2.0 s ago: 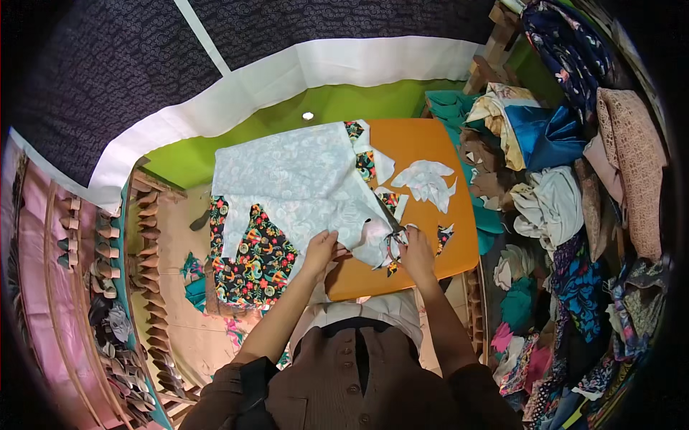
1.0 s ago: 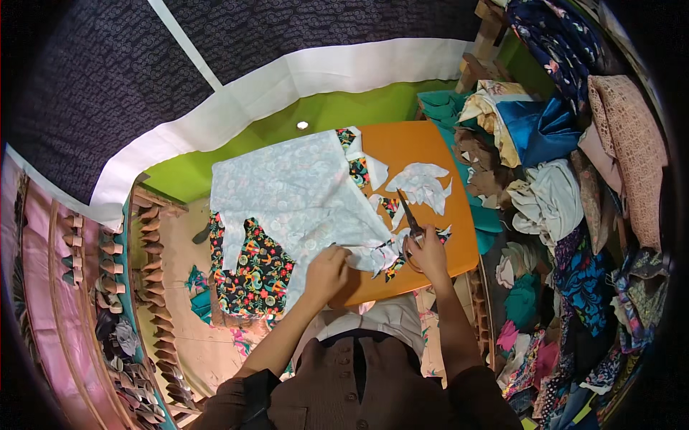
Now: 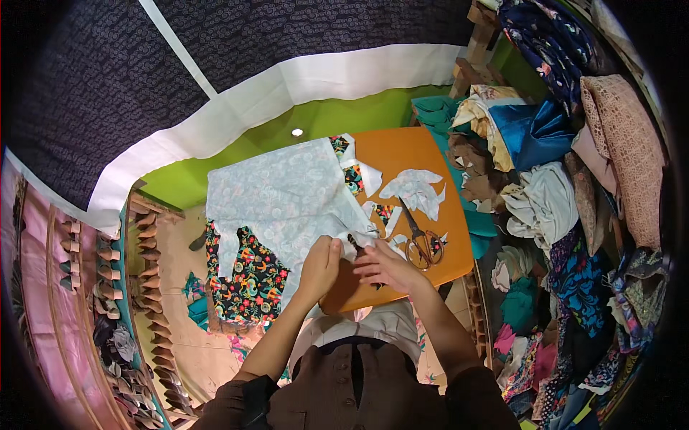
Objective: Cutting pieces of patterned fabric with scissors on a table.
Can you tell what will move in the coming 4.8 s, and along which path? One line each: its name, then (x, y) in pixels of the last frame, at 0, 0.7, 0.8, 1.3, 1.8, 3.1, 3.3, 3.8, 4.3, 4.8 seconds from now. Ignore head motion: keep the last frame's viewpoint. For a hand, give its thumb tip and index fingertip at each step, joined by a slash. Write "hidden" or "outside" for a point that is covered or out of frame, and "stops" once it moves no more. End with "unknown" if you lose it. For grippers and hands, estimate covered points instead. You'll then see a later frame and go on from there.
large patterned fabric with pale reverse side: (289, 212) (290, 215) (289, 216) (288, 215) (290, 217) (293, 217) (292, 219) (300, 224) stops
left hand: (338, 241)/(333, 252) (338, 259)/(363, 274) (339, 254)/(363, 263) (325, 247)/(342, 249) (358, 270)/(366, 269) (337, 279)/(341, 284) (336, 287)/(347, 285) (325, 297)/(330, 291) (343, 299)/(341, 296) (347, 298)/(342, 300)
right hand: (367, 251)/(363, 245) (386, 274)/(383, 265) (388, 278)/(384, 270) (405, 280)/(400, 277) (398, 287)/(385, 276) (411, 247)/(414, 204) (417, 255)/(419, 216) (419, 265)/(413, 232) (426, 252)/(427, 237) (417, 253)/(425, 234)

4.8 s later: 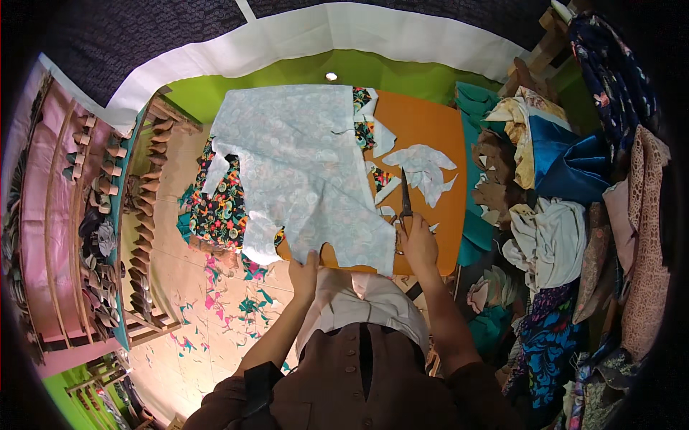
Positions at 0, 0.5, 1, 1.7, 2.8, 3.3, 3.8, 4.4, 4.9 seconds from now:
large tailor's scissors: (407, 211) (410, 213) (397, 225) (378, 233) (421, 214) (414, 223) (400, 236) (418, 248) (423, 255)
left hand: (315, 252)/(311, 252) (303, 259)/(304, 261) (327, 247)/(320, 243) (272, 253)/(289, 248) (323, 258)/(328, 255) (323, 261)/(329, 259) (322, 266)/(311, 262) (360, 262)/(355, 267) (356, 243)/(353, 251)
right hand: (401, 233)/(417, 217) (411, 235)/(423, 216) (392, 246)/(398, 239) (363, 246)/(376, 243) (423, 214)/(419, 221) (423, 238)/(410, 238) (402, 254)/(394, 253) (417, 260)/(406, 261) (424, 272)/(411, 273)

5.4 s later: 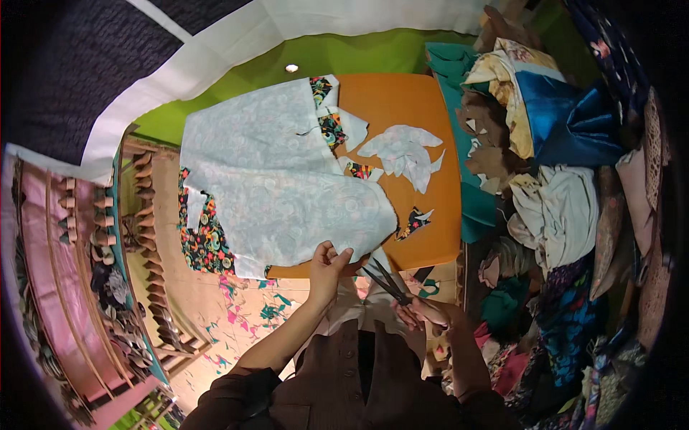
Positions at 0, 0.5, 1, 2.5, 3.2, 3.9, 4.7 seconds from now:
large tailor's scissors: (402, 297) (361, 297) (362, 296) (366, 291) (365, 289) (366, 284) (361, 291)
left hand: (349, 247)/(341, 245) (348, 271)/(336, 263) (346, 277)/(338, 269) (342, 267)/(337, 271) (344, 266)/(345, 279) (347, 276)/(346, 281) (336, 269)/(338, 269)
right hand: (414, 298)/(393, 310) (369, 306)/(350, 301) (368, 298)/(350, 300) (382, 295)/(361, 301) (383, 292)/(362, 305) (383, 284)/(362, 297) (361, 304)/(359, 301)

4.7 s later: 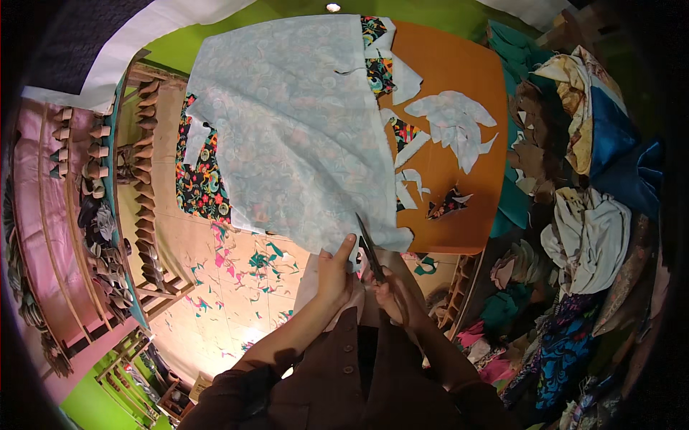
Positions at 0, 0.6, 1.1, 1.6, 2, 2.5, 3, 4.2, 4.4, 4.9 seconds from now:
large tailor's scissors: (376, 268) (375, 264) (374, 260) (367, 248) (364, 250) (366, 254) (369, 252) (363, 246) (359, 244) (355, 250)
left hand: (351, 237)/(353, 237) (352, 238)/(347, 236) (353, 238)/(350, 238) (346, 232)/(337, 223) (346, 240)/(341, 242) (347, 251)/(334, 244) (347, 235)/(340, 224) (345, 249)/(346, 239) (344, 251)/(344, 240) (333, 254)/(335, 244)
right hand: (375, 284)/(370, 278) (382, 267)/(365, 274) (388, 265)/(364, 270) (387, 257)/(360, 260) (380, 266)/(365, 267) (380, 263)/(358, 265) (383, 262)/(361, 263) (376, 260)/(355, 264) (370, 259)/(346, 251) (364, 264)/(352, 257)

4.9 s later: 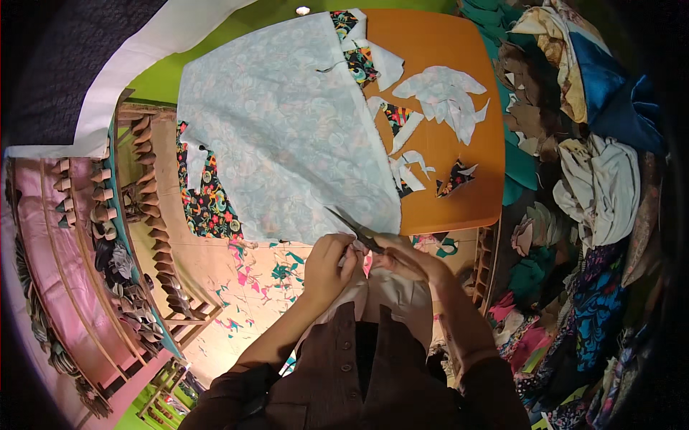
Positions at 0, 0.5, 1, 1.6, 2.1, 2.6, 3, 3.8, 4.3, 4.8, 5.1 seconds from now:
large patterned fabric with pale reverse side: (283, 127) (264, 139) (274, 141) (273, 148) (270, 147) (271, 147) (269, 148) (268, 150) (268, 150) (266, 152) (263, 154)
large tailor's scissors: (369, 241) (390, 218) (397, 207) (400, 214) (395, 220) (384, 226) (375, 230) (364, 233) (360, 232) stops
left hand: (348, 249)/(347, 239) (364, 249)/(360, 234) (329, 228)/(321, 235) (310, 256)/(309, 253) (316, 251)/(306, 240) (341, 233)/(341, 227) (338, 238)/(340, 236) (337, 241)/(341, 246) (315, 247)/(325, 244) (317, 249)/(323, 243) (322, 247)/(322, 242)
right hand: (380, 253)/(367, 249) (397, 218)/(407, 230) (407, 199)/(408, 217) (408, 210)/(407, 226) (404, 221)/(401, 230) (395, 227)/(396, 236) (386, 229)/(387, 240) (369, 236)/(368, 241) (372, 225)/(366, 243) (361, 236)/(365, 243) (365, 234)/(366, 243)

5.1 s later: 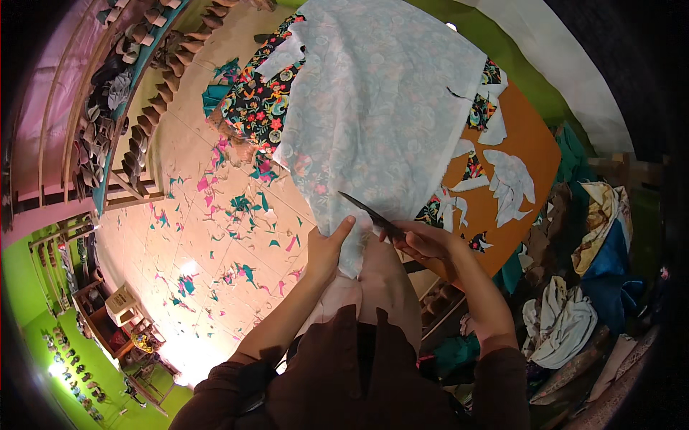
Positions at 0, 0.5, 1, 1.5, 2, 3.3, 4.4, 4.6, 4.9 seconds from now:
large tailor's scissors: (390, 228) (390, 225) (393, 226) (389, 226) (384, 226) (380, 230) (359, 221) stops
left hand: (349, 217)/(346, 212) (357, 218)/(355, 214) (361, 224)/(358, 218) (362, 228)/(357, 221) (362, 231)/(356, 224) (343, 203)/(338, 195) (338, 207)/(335, 204) (339, 206)/(336, 209) (342, 205)/(335, 215)
right hand: (409, 236)/(384, 242) (420, 228)/(384, 240) (415, 230)/(387, 240) (405, 230)/(382, 238) (400, 230)/(380, 242) (395, 238)/(374, 247) (367, 231)/(350, 232) (361, 230)/(343, 228) (375, 228)/(346, 217)

